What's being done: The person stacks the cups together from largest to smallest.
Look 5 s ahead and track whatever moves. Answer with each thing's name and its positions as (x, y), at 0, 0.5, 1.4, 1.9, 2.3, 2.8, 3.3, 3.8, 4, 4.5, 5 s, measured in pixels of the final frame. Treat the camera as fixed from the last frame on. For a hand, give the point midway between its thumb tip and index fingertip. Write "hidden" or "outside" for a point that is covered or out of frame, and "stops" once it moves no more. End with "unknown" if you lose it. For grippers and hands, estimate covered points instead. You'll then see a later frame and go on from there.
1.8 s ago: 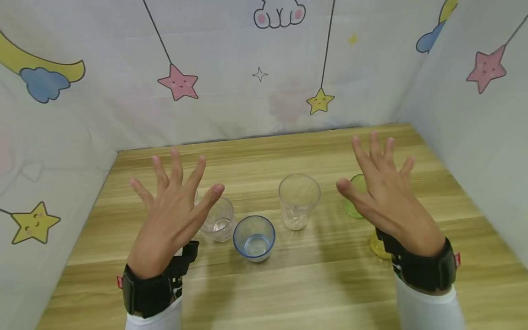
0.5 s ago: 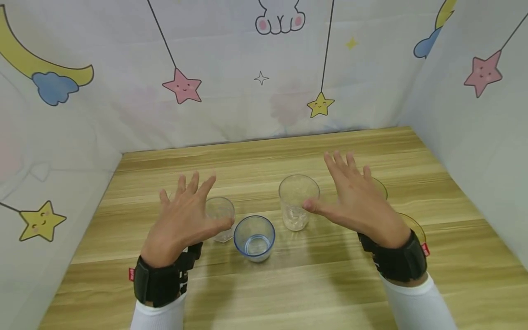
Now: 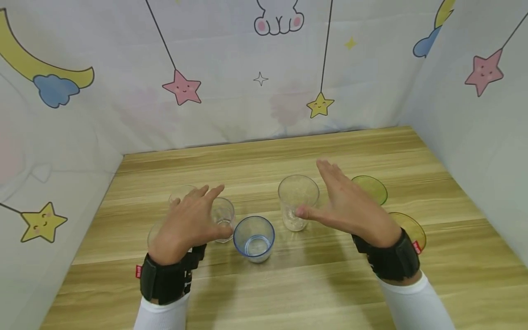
small clear faceted cup: (219, 220) (219, 220) (219, 208) (222, 197) (229, 191) (235, 188) (246, 186) (259, 185) (261, 185) (268, 183) (277, 181)
left hand: (223, 206) (222, 211) (218, 201) (221, 190) (225, 186) (227, 182) (235, 183) (248, 184) (250, 184) (258, 178) (271, 177)
right hand: (303, 183) (296, 191) (291, 195) stops

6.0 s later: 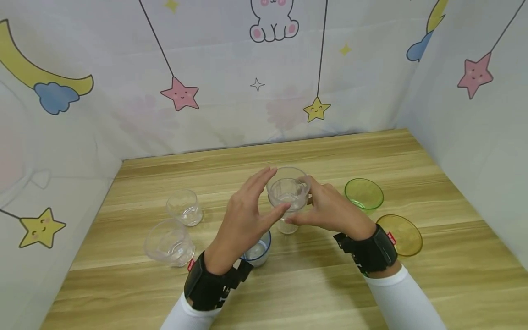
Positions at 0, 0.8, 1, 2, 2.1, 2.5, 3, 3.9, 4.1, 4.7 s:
left hand: (278, 187) (267, 189) (261, 191) (236, 196) (233, 196) (219, 198) (210, 198) (192, 205) (188, 207) (183, 219)

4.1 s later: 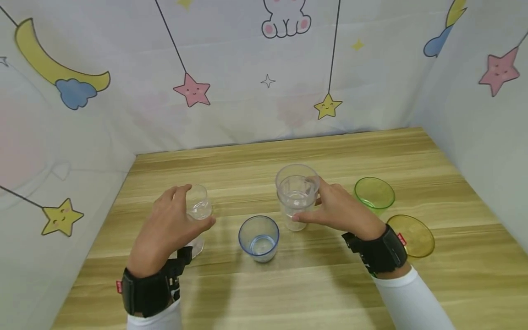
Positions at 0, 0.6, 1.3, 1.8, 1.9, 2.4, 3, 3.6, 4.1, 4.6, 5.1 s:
large clear faceted cup: (186, 239) (186, 239) (181, 236) (181, 235) (182, 234) (188, 230) (196, 221) (204, 207) (212, 200) (216, 196) (219, 192)
left hand: (199, 202) (194, 213) (188, 223) (186, 222) (186, 222) (191, 216) (198, 209) (207, 197) (213, 189) (218, 187) (221, 185)

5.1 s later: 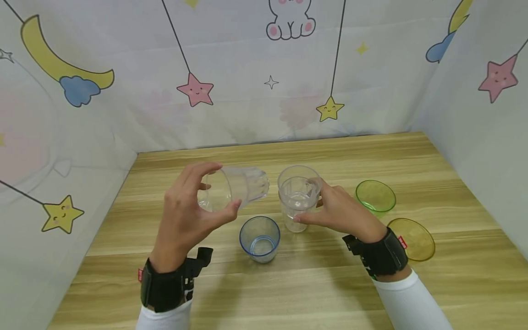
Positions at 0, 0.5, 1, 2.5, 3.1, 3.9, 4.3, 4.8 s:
large clear faceted cup: (233, 188) (240, 185) (252, 181) (282, 176) (295, 175) (300, 173) stops
left hand: (225, 184) (230, 183) (239, 180) (279, 172) (291, 177) (284, 178) (275, 182) (274, 189)

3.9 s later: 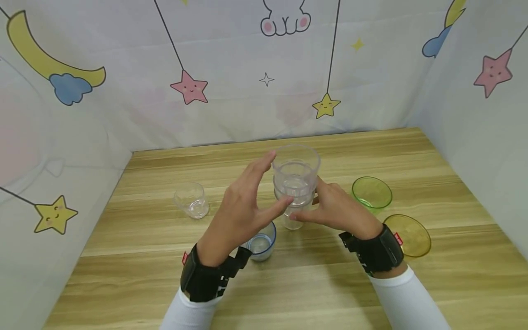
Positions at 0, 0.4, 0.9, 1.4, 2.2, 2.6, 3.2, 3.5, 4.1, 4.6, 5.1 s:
blue translucent cup: (260, 241) (260, 241) (260, 241) (260, 241) (260, 241) (260, 241) (260, 241) (258, 237) (259, 234) (260, 225) (261, 221)
left hand: (279, 176) (270, 181) (269, 188) (267, 195) (268, 207) (263, 212) (263, 223) (263, 230) (262, 226) (264, 219) (265, 214)

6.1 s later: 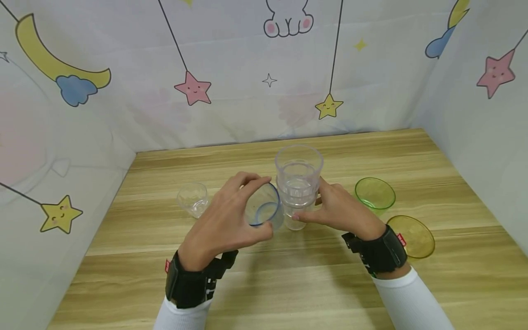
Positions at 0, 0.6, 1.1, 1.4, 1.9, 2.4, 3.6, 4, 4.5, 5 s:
blue translucent cup: (263, 207) (260, 201) (256, 194) (251, 187) (246, 179) (244, 170) (263, 160) (279, 149) (301, 155) (301, 157)
left hand: (266, 200) (262, 193) (259, 186) (250, 178) (240, 170) (229, 162) (247, 155) (265, 145) (282, 151) (284, 152)

